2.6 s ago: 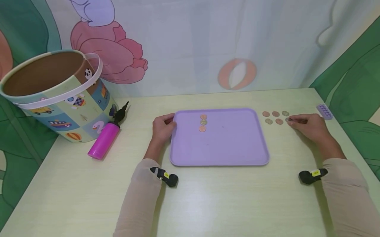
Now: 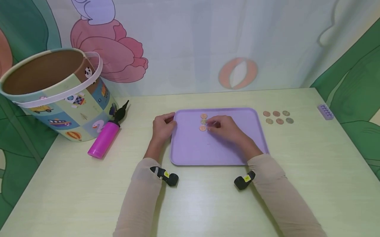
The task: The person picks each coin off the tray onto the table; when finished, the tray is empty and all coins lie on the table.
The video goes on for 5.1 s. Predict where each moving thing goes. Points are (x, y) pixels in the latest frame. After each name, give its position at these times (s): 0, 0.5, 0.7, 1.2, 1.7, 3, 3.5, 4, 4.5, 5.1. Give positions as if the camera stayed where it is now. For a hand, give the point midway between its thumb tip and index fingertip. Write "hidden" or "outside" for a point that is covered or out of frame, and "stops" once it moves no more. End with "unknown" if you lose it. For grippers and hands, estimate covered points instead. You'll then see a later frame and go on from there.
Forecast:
copper coin: (202, 128) (202, 128) (202, 129) (203, 128) (204, 130) (219, 119) (239, 113) (260, 113) (279, 122) (272, 130)
right hand: (206, 126) (201, 128) (201, 128) (202, 129) (201, 129) (217, 119) (234, 114) (254, 113) (271, 121) (266, 128)

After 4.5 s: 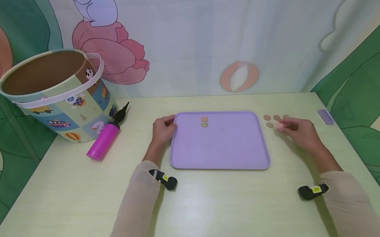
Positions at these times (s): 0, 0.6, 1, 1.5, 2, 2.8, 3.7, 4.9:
copper coin: (279, 126) (272, 133) stops
right hand: (271, 124) (266, 132) (265, 133) (266, 131) (263, 124) (215, 125) (203, 124) (203, 125)

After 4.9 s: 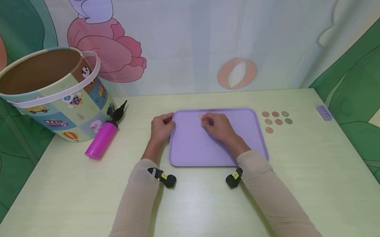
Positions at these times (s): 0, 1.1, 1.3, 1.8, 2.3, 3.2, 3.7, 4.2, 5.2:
brass coin: (207, 121) (232, 121) (247, 121) (283, 127) (283, 130) stops
right hand: (202, 122) (229, 120) (243, 121) (274, 125) (276, 129) (276, 126) (254, 122) (221, 123) (202, 115)

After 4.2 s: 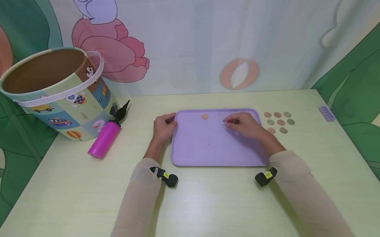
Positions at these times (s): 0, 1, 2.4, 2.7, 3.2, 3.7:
copper coin: (205, 117) (205, 117) (207, 122) (215, 126) (263, 123) (296, 131)
right hand: (223, 123) (204, 115) (205, 123) (212, 125) (256, 122) (287, 129)

